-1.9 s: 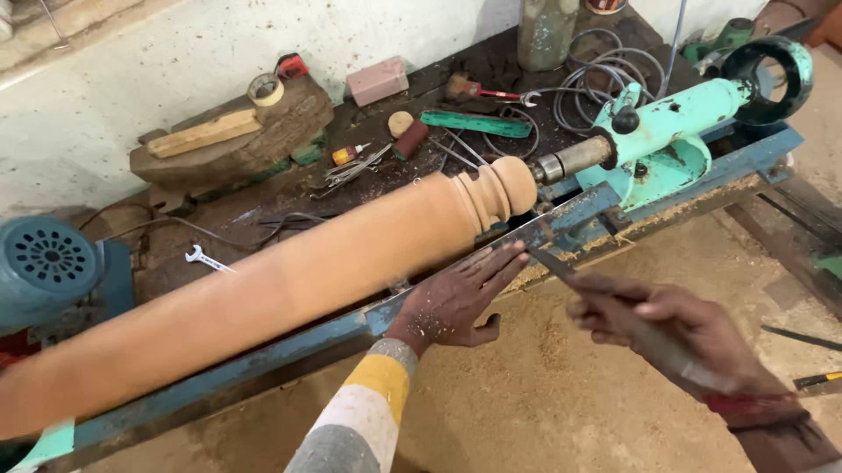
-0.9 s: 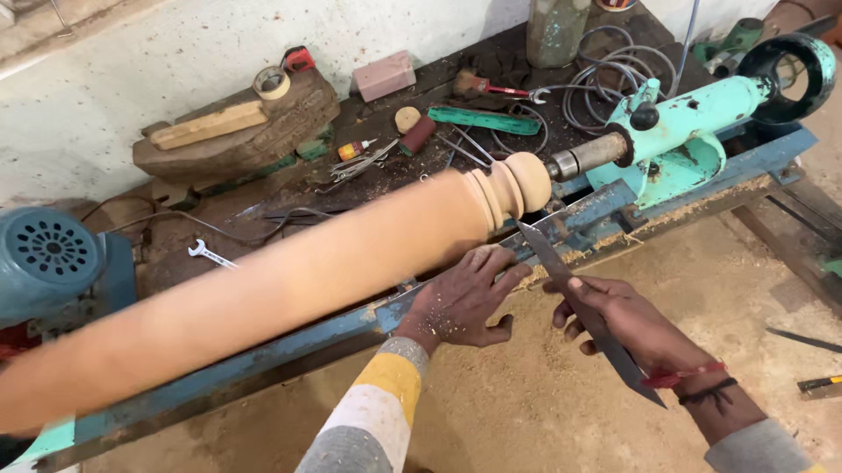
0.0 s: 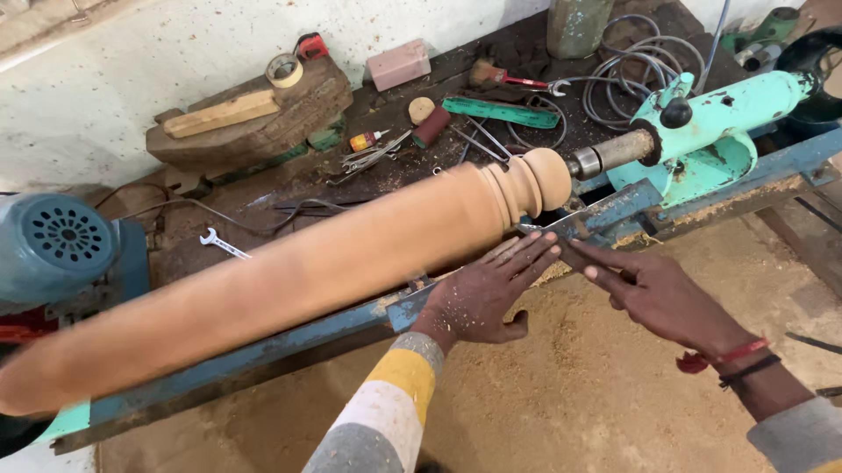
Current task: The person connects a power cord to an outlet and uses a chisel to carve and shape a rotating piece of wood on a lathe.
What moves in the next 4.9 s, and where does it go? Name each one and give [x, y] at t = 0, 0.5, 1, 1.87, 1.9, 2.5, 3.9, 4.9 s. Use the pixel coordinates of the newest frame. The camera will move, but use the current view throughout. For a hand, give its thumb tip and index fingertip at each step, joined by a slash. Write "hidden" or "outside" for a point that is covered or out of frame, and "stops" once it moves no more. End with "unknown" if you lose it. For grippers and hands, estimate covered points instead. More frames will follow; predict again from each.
flat dark steel chisel: [600, 275] [617, 301] [609, 279] [598, 244] [597, 244] [599, 234] [599, 241] [591, 258]
left hand: [523, 323]/[554, 242] [540, 354]/[566, 327] [631, 453]/[654, 421] [520, 291]/[559, 256] [520, 291]/[557, 255] [524, 272]/[562, 241] [529, 268]/[531, 256] [511, 278]/[562, 247]
right hand: [580, 275]/[572, 241] [593, 308]/[591, 271] [587, 288]/[571, 247] [581, 259]/[565, 231] [580, 259]/[564, 229] [580, 243]/[570, 217] [576, 248]/[567, 220] [574, 264]/[564, 232]

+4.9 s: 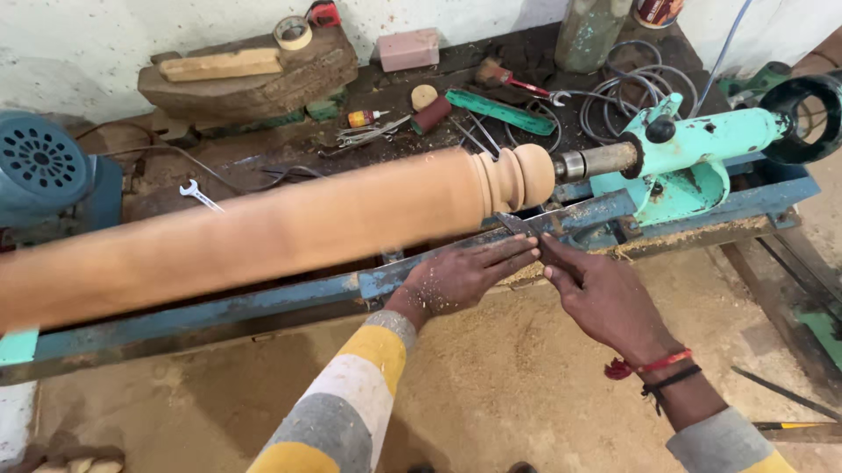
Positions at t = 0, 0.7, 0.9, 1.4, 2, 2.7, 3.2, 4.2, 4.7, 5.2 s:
flat dark steel chisel: [564, 265] [560, 267] [562, 269] [564, 266] [555, 281] [552, 279] [566, 267] [576, 247] stops
right hand: [548, 268]/[542, 236] [547, 270]/[545, 238] [547, 270]/[546, 240] [546, 276]/[545, 239] [538, 285]/[539, 245] [537, 283]/[535, 241] [550, 269]/[544, 234] [561, 257]/[551, 227] [562, 252]/[543, 218] [557, 247]/[541, 219]

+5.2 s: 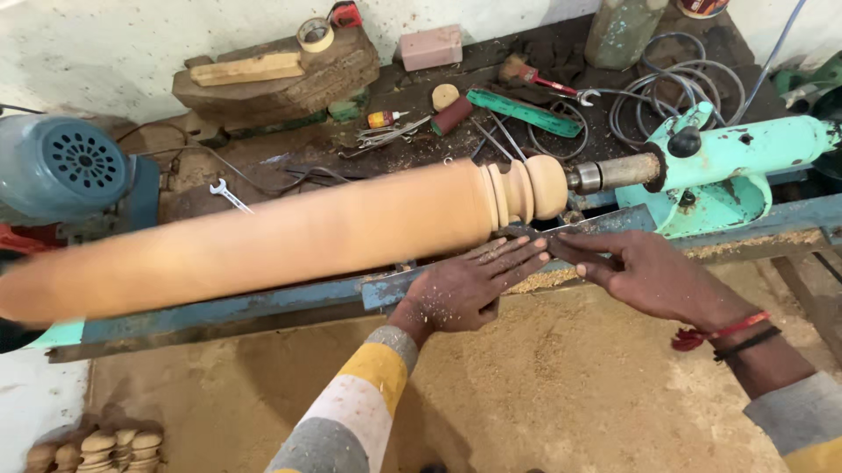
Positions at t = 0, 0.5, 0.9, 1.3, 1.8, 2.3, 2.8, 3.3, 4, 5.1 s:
flat dark steel chisel: [591, 258] [591, 270] [543, 343] [519, 349] [512, 341] [514, 343] [517, 341] [520, 338] stops
left hand: [492, 304]/[544, 252] [494, 306]/[545, 260] [481, 327]/[535, 276] [473, 321]/[519, 277] [495, 310]/[515, 275] [500, 312]/[514, 275] [498, 311]/[513, 273] [493, 311]/[512, 273] stops
right hand: [569, 263]/[554, 233] [576, 293]/[562, 240] [534, 315]/[529, 284] [510, 318]/[519, 276] [501, 313]/[509, 272] [504, 309]/[512, 270] stops

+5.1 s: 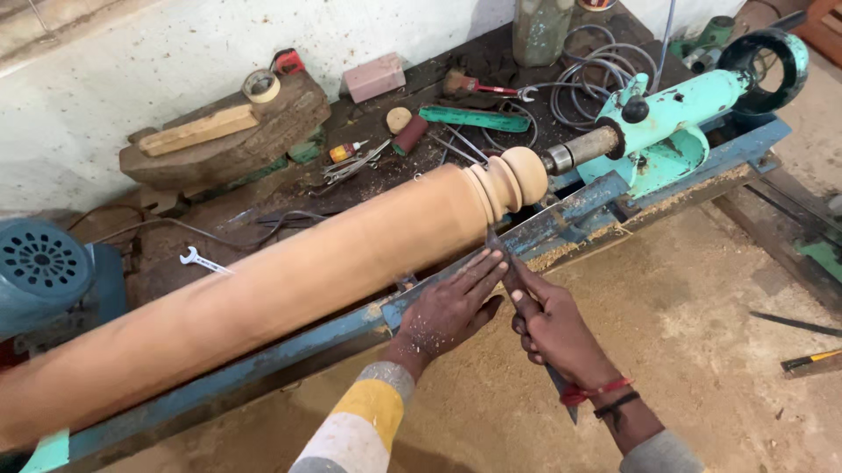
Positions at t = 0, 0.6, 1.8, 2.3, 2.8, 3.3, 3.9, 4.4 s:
flat dark steel chisel: [531, 319] [530, 320] [533, 320] [541, 319] [579, 291] [597, 263] [575, 216] [577, 205]
left hand: [495, 304]/[506, 262] [495, 305]/[504, 264] [495, 305]/[505, 264] [496, 308]/[507, 263] [518, 313]/[534, 248] [526, 291]/[538, 232] [526, 297]/[531, 225] [526, 295]/[529, 217]
right hand: [512, 296]/[504, 254] [514, 297]/[505, 253] [515, 295]/[505, 254] [515, 302]/[517, 261] [557, 286]/[540, 261] [582, 281]/[560, 247] [569, 233]/[553, 213] [574, 225]/[554, 207]

